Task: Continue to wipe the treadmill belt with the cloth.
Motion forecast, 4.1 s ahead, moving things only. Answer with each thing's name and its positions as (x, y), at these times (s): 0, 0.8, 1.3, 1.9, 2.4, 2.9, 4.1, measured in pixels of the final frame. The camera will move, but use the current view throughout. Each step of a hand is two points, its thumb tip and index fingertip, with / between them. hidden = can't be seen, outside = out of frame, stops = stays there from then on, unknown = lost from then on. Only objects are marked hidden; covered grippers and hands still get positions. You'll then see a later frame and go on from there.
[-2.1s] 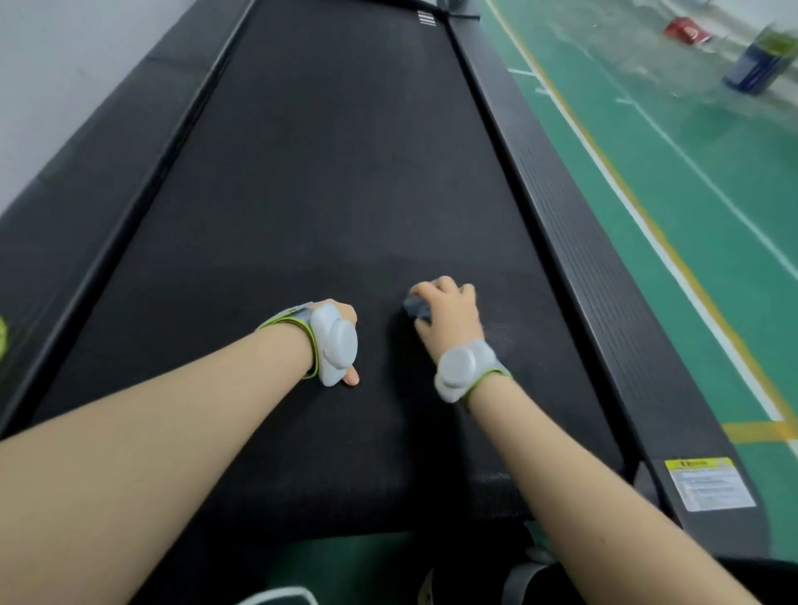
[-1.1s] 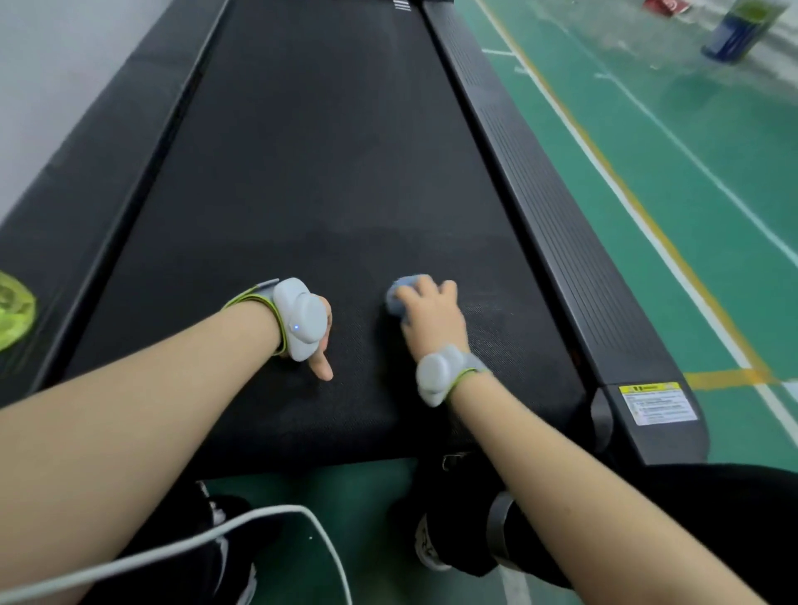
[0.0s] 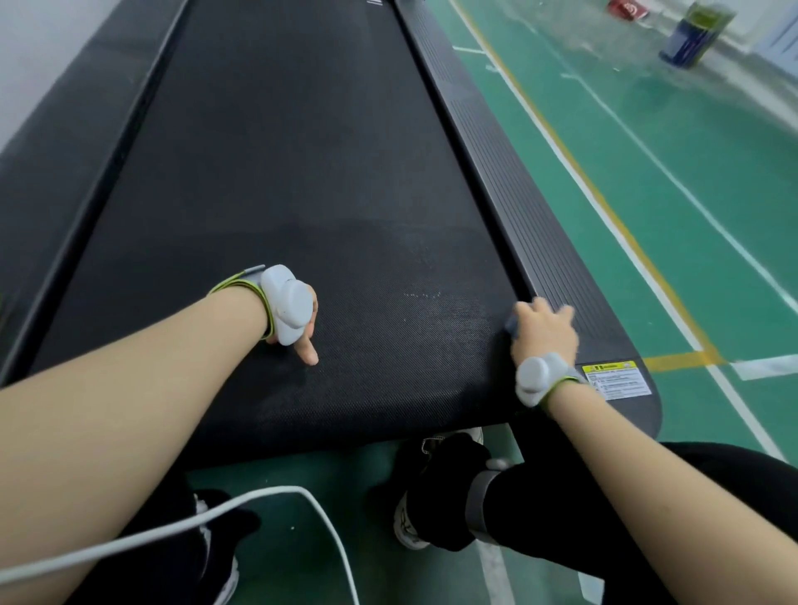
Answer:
blue cloth: (514, 323) (347, 296) (415, 260) (500, 280) (529, 351) (335, 338) (98, 396)
left hand: (314, 363)/(301, 338) (305, 353)/(286, 333) (291, 341)/(266, 328) (302, 338)/(288, 325) (300, 342)/(281, 327) (260, 349)/(243, 335) (77, 336)/(91, 344)
right hand: (524, 327)/(516, 316) (345, 316)/(344, 288) (416, 272)/(425, 245) (512, 291)/(508, 267) (532, 361)/(547, 336) (348, 349)/(341, 314) (106, 414)/(115, 373)

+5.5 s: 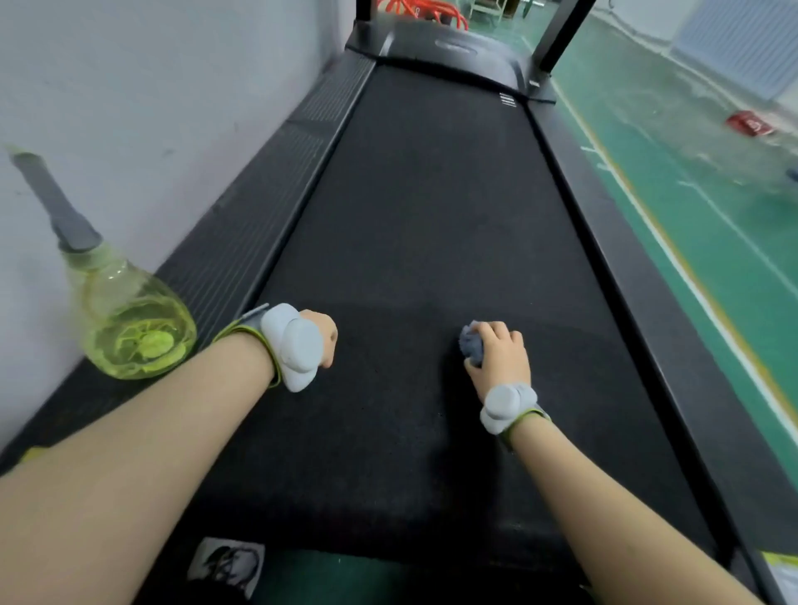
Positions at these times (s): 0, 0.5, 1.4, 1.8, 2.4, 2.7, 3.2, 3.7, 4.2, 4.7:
blue cloth: (471, 342) (615, 286) (603, 308) (603, 308) (603, 308) (603, 308) (603, 308) (603, 308) (623, 433) (488, 442)
black treadmill belt: (430, 237) (430, 237) (430, 237) (443, 250) (444, 254) stops
left hand: (314, 345)/(326, 357) (420, 344)/(424, 353) (427, 379)/(411, 332) (425, 395)/(408, 352) (408, 454)/(382, 426) (400, 510)/(379, 471) outside/(377, 509) outside/(385, 539) (380, 536)/(379, 525) (247, 401)/(266, 408)
right hand: (471, 354)/(474, 322) (584, 293)/(655, 251) (526, 388)/(544, 359) (529, 404)/(548, 374) (546, 468)/(557, 428) (557, 526)/(557, 479) outside/(566, 563) outside/(569, 582) (609, 453)/(634, 426) (472, 460)/(510, 428)

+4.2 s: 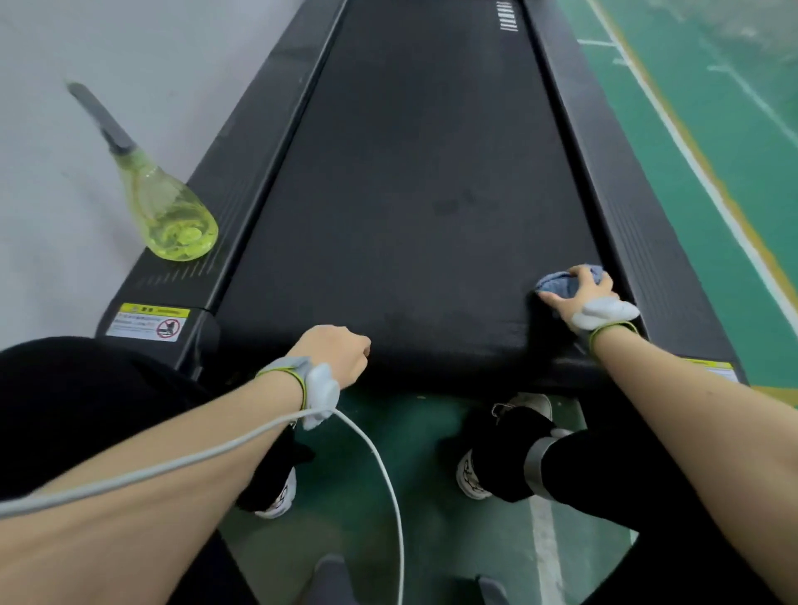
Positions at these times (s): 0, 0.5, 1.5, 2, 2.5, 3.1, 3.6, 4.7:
blue cloth: (564, 283) (449, 296) (333, 302) (239, 299) (375, 301) (244, 291) (332, 262) (289, 267)
left hand: (358, 345)/(362, 346) (256, 258)/(272, 270) (191, 265)/(210, 276) (200, 252)/(223, 262) (211, 247)/(222, 262) (201, 248)/(225, 255) (213, 241)/(229, 246) (209, 235)/(230, 240)
right hand: (542, 292)/(570, 274) (430, 302)/(461, 280) (319, 313)/(316, 284) (229, 312)/(224, 292) (389, 314)/(378, 298) (224, 308)/(223, 284) (315, 275)/(319, 238) (268, 236)/(286, 214)

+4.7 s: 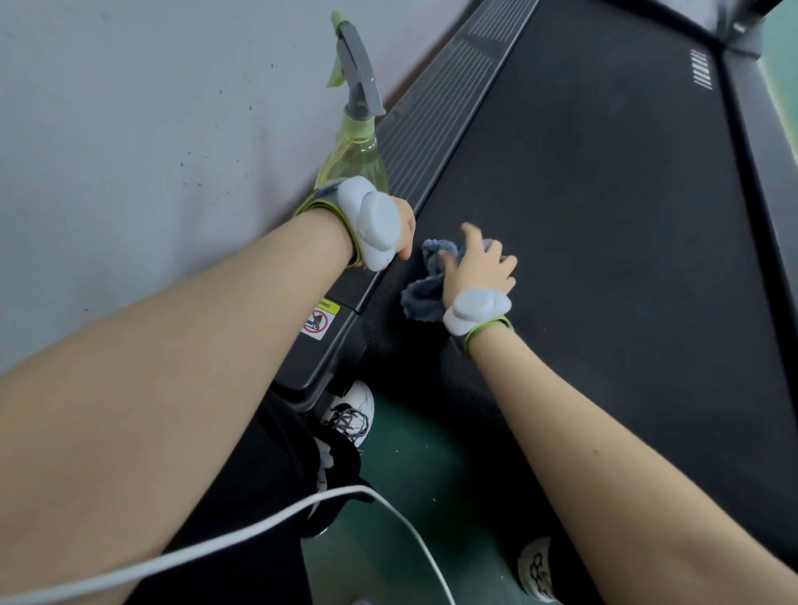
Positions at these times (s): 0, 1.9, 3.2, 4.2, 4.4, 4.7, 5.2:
blue cloth: (431, 282) (530, 285) (554, 297) (752, 395) (782, 416) (639, 342) outside
left hand: (399, 236)/(408, 245) (403, 252)/(403, 247) (483, 349)/(505, 263) (565, 372)/(596, 304) (558, 396)/(595, 315) (581, 353)/(601, 314) (584, 349)/(604, 317)
right hand: (442, 250)/(464, 231) (552, 293)/(548, 290) (573, 304)/(565, 301) (769, 410)/(766, 407) (793, 428)/(794, 437) (664, 352)/(653, 348) outside

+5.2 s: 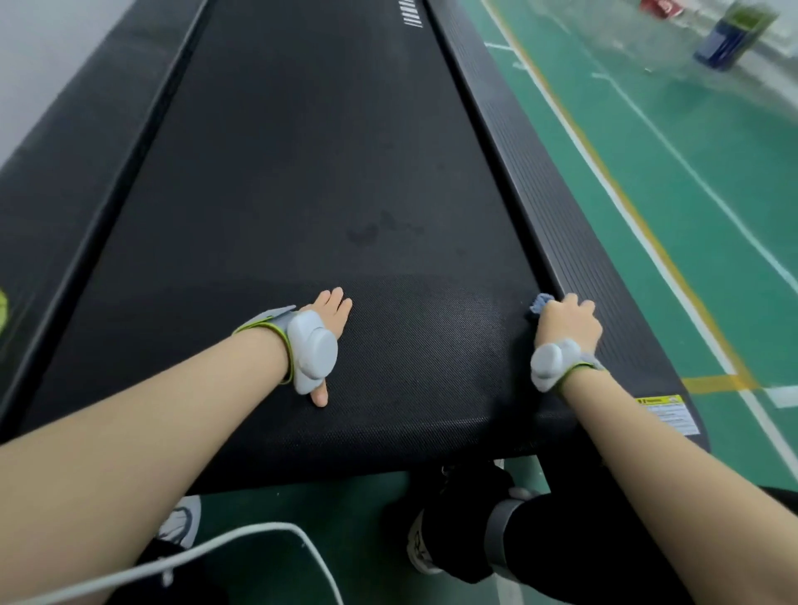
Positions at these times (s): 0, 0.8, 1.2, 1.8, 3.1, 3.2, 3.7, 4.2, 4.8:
blue cloth: (542, 306) (535, 315) (527, 287) (554, 366) (244, 288) (159, 293) (204, 266) (76, 279) (256, 250)
left hand: (330, 335)/(347, 289) (319, 402)/(342, 296) (322, 399)/(348, 295) (273, 395)/(285, 294) (128, 433)/(167, 336) (118, 437)/(156, 339) (120, 425)/(155, 326) (119, 392)/(127, 334) (136, 399)/(147, 311)
right hand: (559, 321)/(557, 315) (562, 327)/(558, 325) (547, 296)/(549, 292) (560, 375)/(569, 377) (230, 264)/(247, 270) (142, 276)/(161, 270) (212, 269)/(219, 259) (75, 283)/(87, 275) (251, 234)/(276, 232)

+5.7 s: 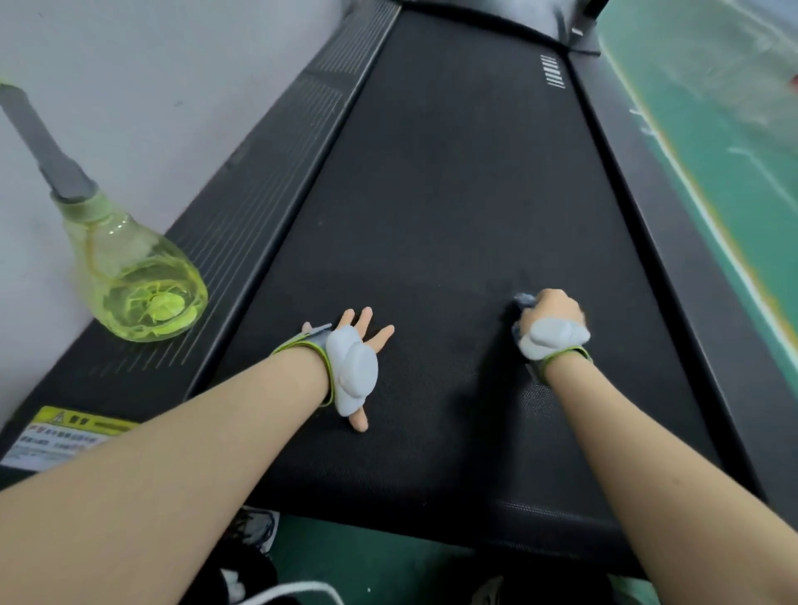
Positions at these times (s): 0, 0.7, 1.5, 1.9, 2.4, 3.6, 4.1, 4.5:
blue cloth: (525, 307) (565, 301) (625, 322) (496, 294) (659, 338) (516, 289) (589, 305) (433, 277)
left hand: (359, 430)/(390, 325) (403, 430)/(435, 319) (423, 418)/(449, 320) (458, 429)/(481, 322) (463, 408)/(481, 323) (457, 430)/(478, 324) (451, 425)/(476, 321) (393, 407)/(414, 303)
right hand: (526, 317)/(529, 307) (571, 316)/(569, 309) (634, 332)/(641, 327) (514, 303)/(500, 290) (669, 349)/(671, 344) (531, 294)/(521, 282) (599, 316)/(600, 310) (448, 277)/(437, 275)

